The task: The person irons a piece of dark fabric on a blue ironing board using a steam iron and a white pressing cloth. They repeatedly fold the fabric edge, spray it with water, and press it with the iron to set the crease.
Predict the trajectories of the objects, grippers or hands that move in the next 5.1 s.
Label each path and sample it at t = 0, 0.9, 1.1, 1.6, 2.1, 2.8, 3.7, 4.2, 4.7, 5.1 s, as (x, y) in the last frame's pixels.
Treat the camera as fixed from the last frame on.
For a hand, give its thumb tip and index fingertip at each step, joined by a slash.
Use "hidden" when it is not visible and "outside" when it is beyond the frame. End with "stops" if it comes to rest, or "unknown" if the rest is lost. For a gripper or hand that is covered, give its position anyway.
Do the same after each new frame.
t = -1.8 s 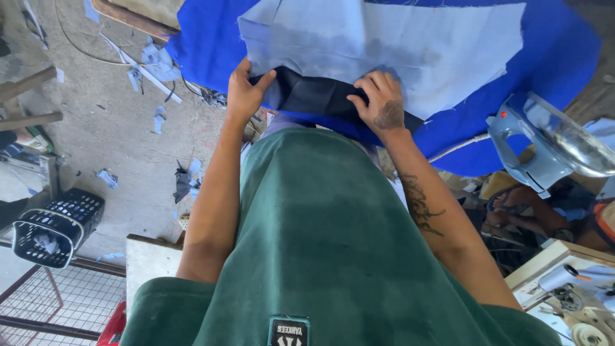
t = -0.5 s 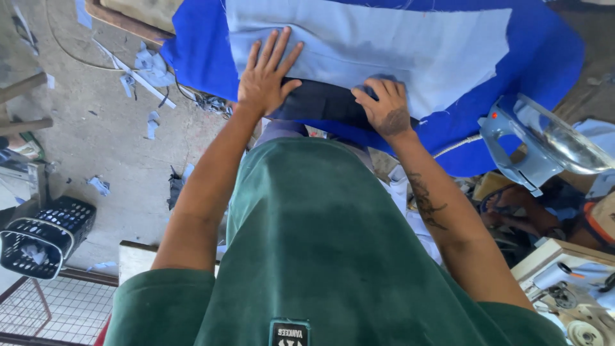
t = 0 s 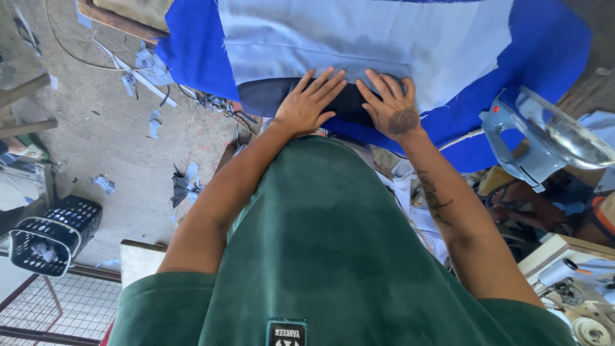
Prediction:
light blue fabric panel with dark navy band: (357, 50) (350, 58) (346, 57) (351, 54) (363, 59) (349, 46) (350, 41) (350, 35) (346, 37) (340, 36)
chrome iron with blue-grey handle: (538, 135) (538, 135) (538, 135) (565, 112) (444, 139) (365, 121) (313, 104) (318, 95) (303, 95) (293, 95)
left hand: (337, 112)/(348, 80) (381, 111)/(387, 92) (391, 116)/(396, 93) (396, 114)/(397, 96) (269, 78)/(253, 78) (250, 76)/(240, 81) (256, 87)/(241, 82) (252, 78)/(243, 78) (248, 85)/(237, 86) (238, 83)/(230, 80)
right hand: (363, 100)/(357, 80) (448, 167)/(464, 162) (466, 157)/(495, 159) (529, 137)/(531, 138) (449, 151)/(462, 156) (368, 128)/(391, 138) (314, 107)/(344, 113) (321, 102)/(349, 107) (305, 101)/(335, 99) (297, 105)/(324, 105)

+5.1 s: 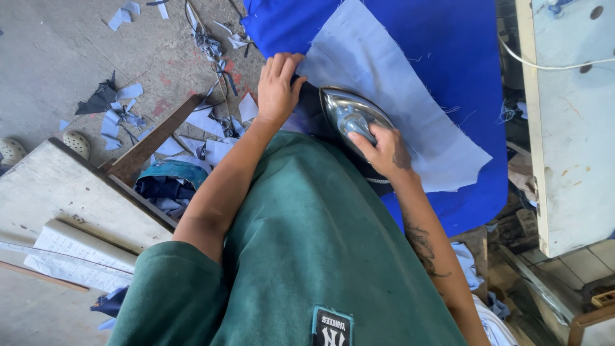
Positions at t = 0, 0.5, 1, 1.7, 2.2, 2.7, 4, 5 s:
chrome iron with blue-grey handle: (354, 123) (343, 113) (341, 112) (341, 120) (325, 103) (334, 108) (459, 257) (457, 257)
left hand: (305, 74)/(303, 67) (304, 96)/(306, 58) (293, 100)/(268, 54) (275, 104)/(271, 77) (273, 100)/(269, 83) (232, 85)/(235, 78) (409, 52)/(437, 26) (324, 33)/(318, 23)
right hand: (353, 134)/(368, 147) (339, 122)/(360, 136) (333, 121)/(360, 133) (329, 131)/(350, 142) (313, 116)/(335, 130) (321, 121)/(335, 125) (429, 238)/(441, 248) (391, 177)/(392, 187)

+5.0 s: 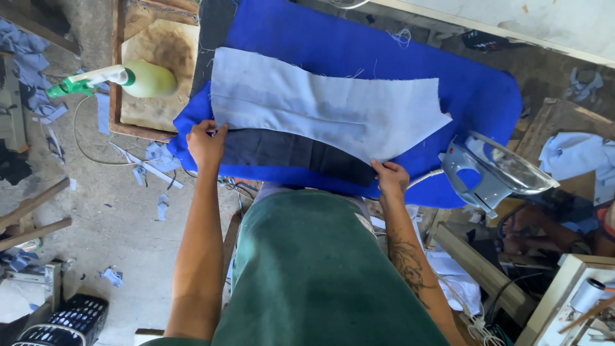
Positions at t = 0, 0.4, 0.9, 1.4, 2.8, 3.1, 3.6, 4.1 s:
light blue fabric panel with dark navy band: (322, 113) (319, 114) (324, 123) (321, 125) (325, 124) (319, 125) stops
left hand: (226, 127)/(218, 126) (218, 126)/(216, 127) (220, 140)/(215, 141) (220, 145)/(216, 146) (340, 176)/(346, 151) (332, 160)/(341, 150) (338, 158)/(343, 148) (334, 153)/(349, 147)
right hand: (372, 160)/(385, 164) (388, 153)/(394, 156) (382, 159)/(390, 160) (378, 157)/(389, 160) (370, 152)/(383, 152) (372, 151)/(391, 146) (373, 153)/(382, 153) (377, 158)/(384, 158)

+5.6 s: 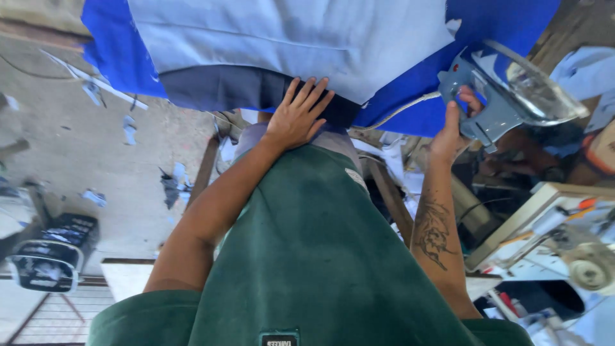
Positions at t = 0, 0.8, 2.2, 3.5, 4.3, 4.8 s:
light blue fabric panel with dark navy band: (288, 46) (294, 54) (285, 36) (279, 34) (294, 29) (296, 32)
chrome iron with blue-grey handle: (504, 96) (377, 126) (346, 113) (330, 104) (337, 102) (314, 92)
left hand: (328, 119)/(336, 91) (326, 117)/(330, 86) (268, 84)/(267, 57) (167, 43)/(161, 51) (196, 49)/(190, 59) (218, 59)/(190, 64)
right hand: (456, 93)/(474, 104) (375, 139)/(399, 141) (345, 119)/(367, 124) (331, 113)/(349, 119) (336, 113)/(352, 118) (316, 105)/(345, 112)

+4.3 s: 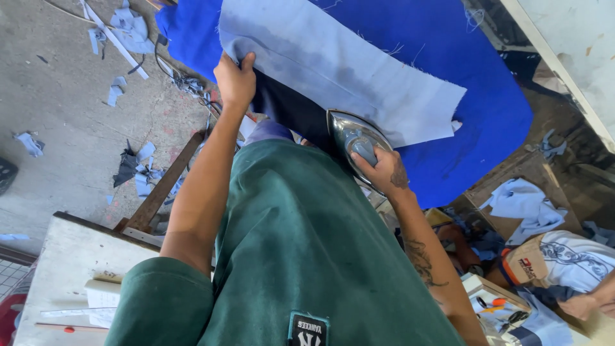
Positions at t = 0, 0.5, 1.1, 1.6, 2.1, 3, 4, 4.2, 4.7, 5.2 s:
light blue fabric panel with dark navy band: (336, 75) (337, 78) (337, 76) (339, 73) (354, 79) (354, 84) (342, 82) (340, 82) stops
chrome iron with blue-grey handle: (359, 146) (346, 131) (351, 134) (352, 131) (355, 130) (355, 132) (346, 129) (346, 129) (346, 129) (341, 124)
left hand: (250, 53)/(238, 58) (265, 69)/(236, 62) (260, 68)/(248, 66) (278, 75)/(258, 52) (295, 78)/(286, 80) (300, 96)/(274, 86) (250, 89)/(236, 78) (236, 78)/(230, 64) (292, 116)/(301, 83) (251, 61)/(229, 48)
right hand: (354, 154)/(362, 164) (341, 141)/(360, 157) (345, 144)/(358, 157) (345, 145)/(359, 157) (347, 144)/(360, 157) (346, 146)/(359, 158) (341, 142)/(358, 155) (340, 142)/(359, 155) (341, 141)/(355, 153) (334, 135)/(354, 148)

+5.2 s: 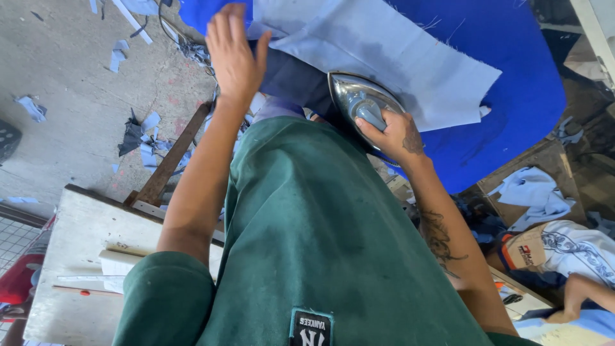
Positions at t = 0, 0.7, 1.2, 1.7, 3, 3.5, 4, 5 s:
light blue fabric panel with dark navy band: (367, 60) (361, 58) (360, 52) (364, 52) (367, 56) (364, 54) (357, 51) hidden
chrome iron with blue-grey handle: (366, 109) (361, 107) (349, 94) (351, 95) (353, 97) (337, 91) (328, 88) (315, 84)
left hand: (275, 35)/(252, 18) (253, 20)/(237, 28) (261, 40)/(245, 35) (279, 44)/(281, 28) (289, 57)/(279, 58) (276, 51)/(252, 55) (260, 47)/(243, 38) unknown
right hand: (359, 121)/(377, 135) (354, 120)/(369, 131) (343, 108)/(373, 119) (343, 108)/(366, 122) (347, 113)/(367, 127) (331, 107)/(364, 115) (321, 103)/(354, 111) (311, 96)/(344, 105)

